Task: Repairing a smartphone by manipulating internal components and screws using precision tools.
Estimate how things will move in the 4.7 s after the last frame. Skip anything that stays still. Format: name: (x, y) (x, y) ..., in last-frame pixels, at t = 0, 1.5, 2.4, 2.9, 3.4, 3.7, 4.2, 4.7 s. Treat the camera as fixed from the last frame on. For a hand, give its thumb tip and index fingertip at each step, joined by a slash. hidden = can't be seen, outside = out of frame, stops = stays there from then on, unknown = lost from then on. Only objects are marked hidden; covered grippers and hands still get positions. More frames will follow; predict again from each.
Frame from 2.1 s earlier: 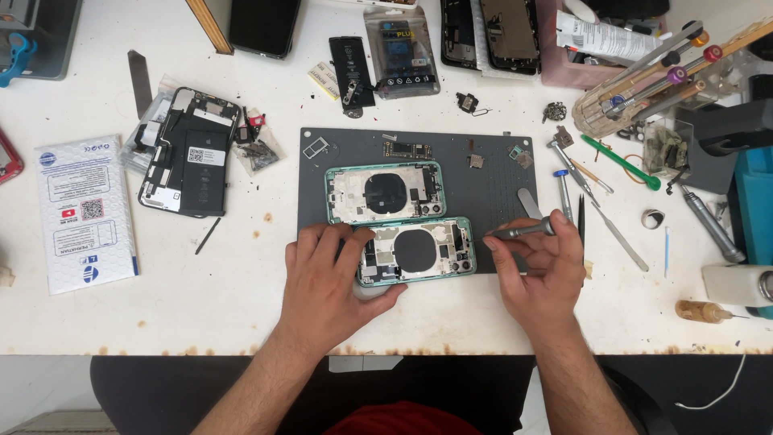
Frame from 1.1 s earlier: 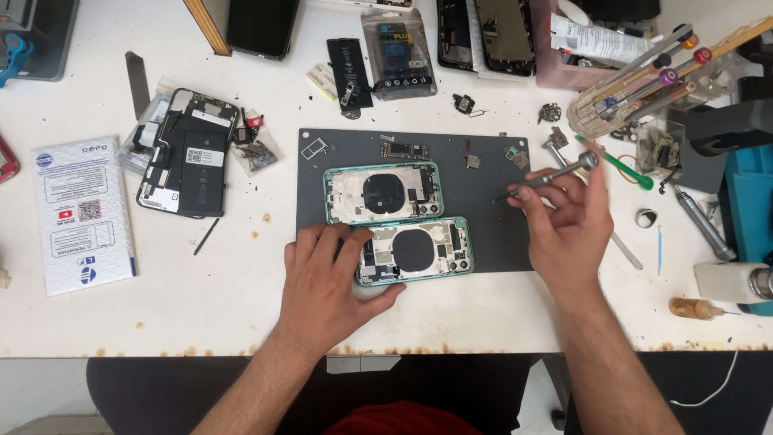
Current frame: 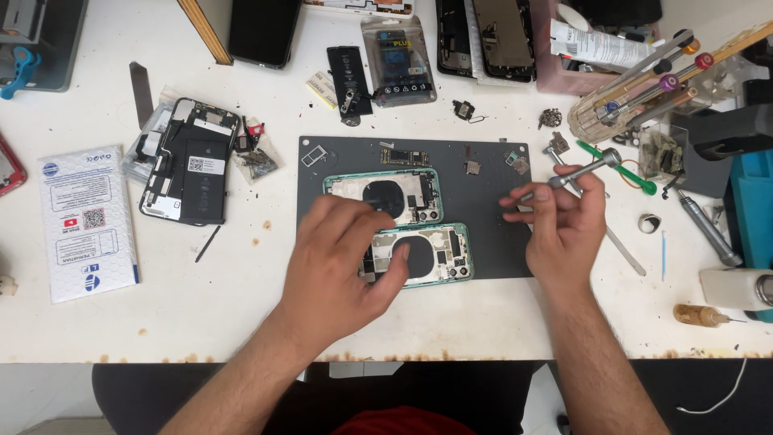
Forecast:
silver precision screwdriver: (570, 178) (385, 166) (332, 143) (330, 141) (331, 139) (332, 139) (333, 137) (380, 145)
black tweezers: hidden (486, 193) (471, 166) (464, 172) (458, 177) (458, 177) (481, 177) (553, 229)
left hand: (403, 246)/(395, 224) (434, 192)/(400, 197) (366, 142)/(352, 160) (361, 138)/(351, 158) (361, 138)/(351, 159) (361, 138)/(351, 159) (338, 144)/(361, 163) (385, 152)/(406, 154)
right hand: (544, 188)/(556, 169) (521, 204)/(535, 196) (451, 183)/(443, 171) (447, 189)/(438, 177) (446, 190)/(436, 180) (447, 190)/(437, 183) (458, 194)/(450, 188) (515, 238)/(512, 226)

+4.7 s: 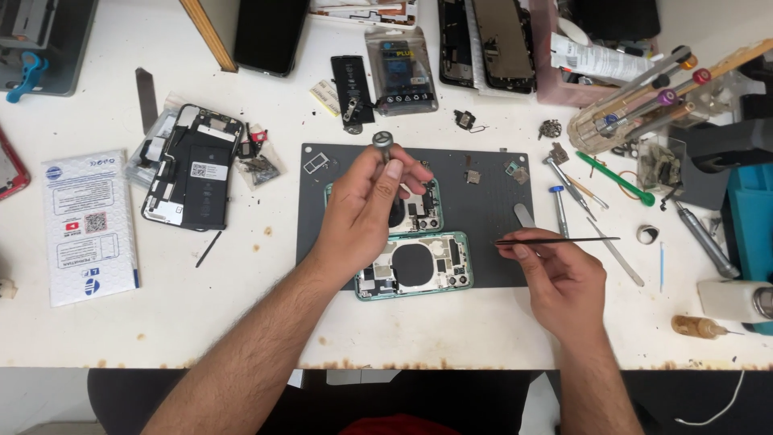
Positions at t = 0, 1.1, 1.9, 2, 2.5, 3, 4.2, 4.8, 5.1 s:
silver precision screwdriver: (386, 157) (390, 157) (390, 156) (389, 156) (389, 155) (389, 155) (576, 177) (548, 186) (544, 186)
black tweezers: (556, 240) (508, 251) (502, 250) (501, 250) (504, 250) (615, 195) hidden hidden hidden
left hand: (391, 164)/(412, 166) (397, 163)/(414, 165) (395, 162)/(413, 162) (395, 162)/(413, 163) (394, 163)/(413, 163) (399, 166)/(413, 166) (456, 226)/(463, 204) (440, 208)/(449, 196) (439, 206)/(447, 194)
right hand: (518, 249)/(515, 237) (483, 262)/(477, 251) (482, 259)/(476, 251) (483, 260)/(476, 251) (484, 263)/(475, 250) (587, 233)/(584, 210) (542, 195)/(548, 173) (516, 204)/(595, 155) (515, 205)/(587, 157)

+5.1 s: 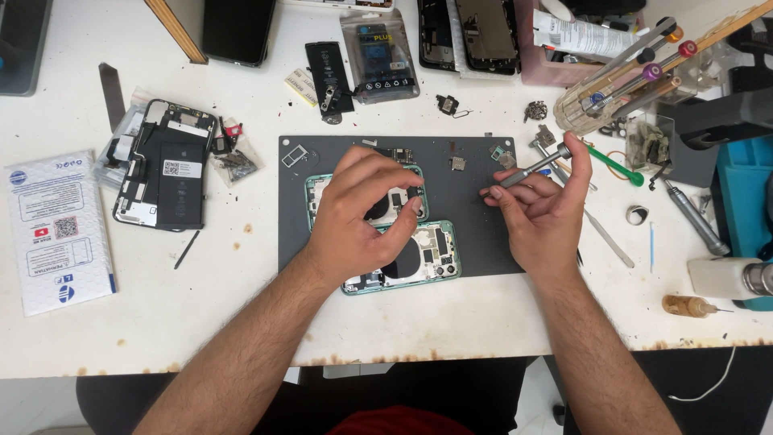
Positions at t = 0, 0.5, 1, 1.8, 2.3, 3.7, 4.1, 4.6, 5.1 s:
silver precision screwdriver: (528, 170) (525, 171) (526, 171) (532, 177) (505, 231) (488, 241) stops
left hand: (416, 195)/(424, 182) (415, 196)/(424, 182) (414, 196)/(422, 182) (418, 204)/(428, 183) (423, 234)/(428, 217) (422, 232)/(427, 215) stops
right hand: (499, 191)/(570, 138) (499, 190)/(569, 137) (501, 189)/(570, 136) (498, 196)/(580, 142) (476, 249)/(550, 203) (468, 253)/(516, 221) (471, 251)/(507, 221) (478, 250)/(497, 218) (475, 249)/(498, 223)

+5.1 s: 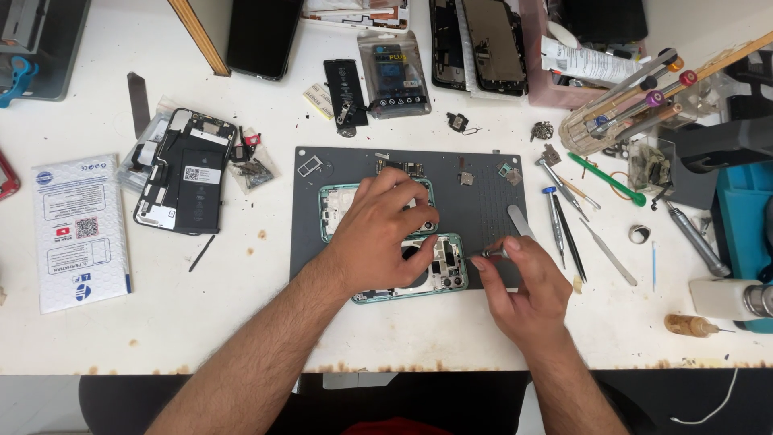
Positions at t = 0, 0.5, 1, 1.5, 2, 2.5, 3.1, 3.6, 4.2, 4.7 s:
silver precision screwdriver: (492, 253) (495, 250) (496, 251) (497, 252) (503, 253) (528, 242) (560, 251) (532, 230) (517, 159) (474, 166)
left hand: (431, 239)/(435, 224) (431, 238)/(435, 224) (431, 237)/(435, 223) (431, 237)/(435, 223) (430, 236)/(434, 222) (423, 228)/(430, 216) (395, 316)/(345, 245) (398, 319)/(355, 262) (349, 258)/(342, 188) (328, 255)/(333, 183)
right hand: (483, 261)/(507, 237) (478, 264)/(516, 230) (479, 265)/(522, 232) (482, 265)/(522, 232) (487, 264)/(534, 233) (501, 253)/(571, 221) (532, 252)/(610, 226) (531, 254)/(515, 245) (493, 179)/(517, 142) (456, 182)/(499, 133)

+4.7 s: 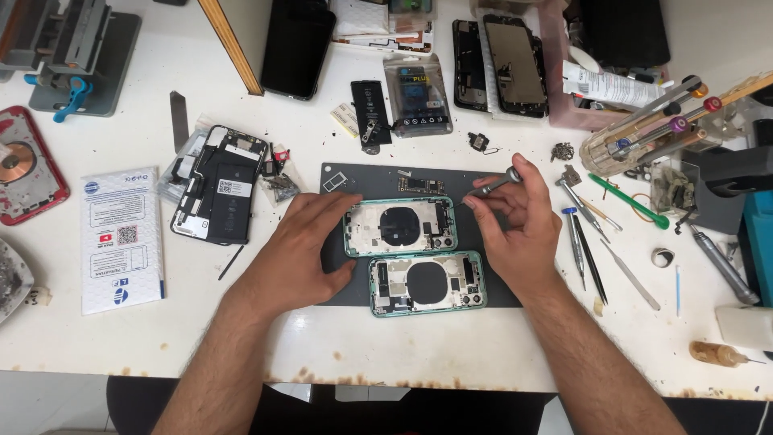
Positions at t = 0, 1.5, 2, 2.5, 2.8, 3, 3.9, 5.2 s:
silver precision screwdriver: (493, 186) (475, 190) (474, 187) (512, 178) (606, 172) (612, 219) hidden (611, 250)
blue-capped precision screwdriver: (576, 245) (576, 245) (576, 245) (576, 245) (576, 245) (576, 245) (562, 179) (478, 191)
right hand: (475, 201)/(519, 155) (465, 205)/(492, 162) (472, 202)/(496, 155) (491, 192)/(550, 145) (598, 198)/(610, 170) (620, 239)/(616, 221) (556, 201)/(550, 185) (470, 205)/(491, 167)

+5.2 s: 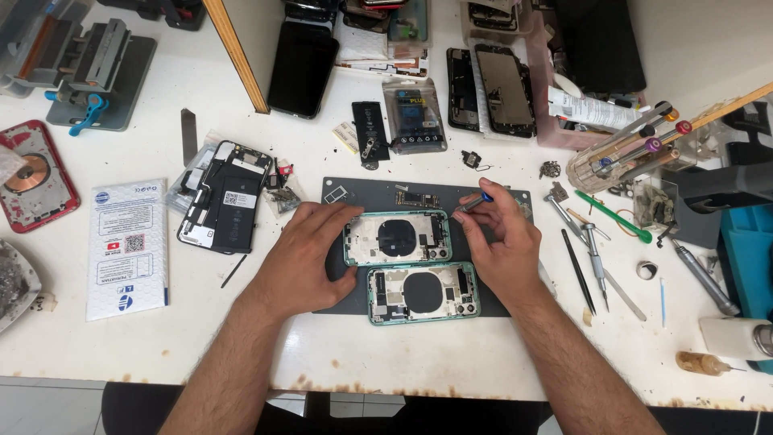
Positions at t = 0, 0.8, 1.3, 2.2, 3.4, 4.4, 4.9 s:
blue-capped precision screwdriver: (471, 204) (461, 210) (466, 205) (467, 205) (518, 224) (503, 264) (503, 264)
right hand: (464, 217)/(483, 182) (460, 221)/(465, 190) (461, 218)/(476, 181) (459, 219)/(477, 180) (496, 242)/(556, 188) (490, 276)/(525, 242) (490, 276)/(523, 242)

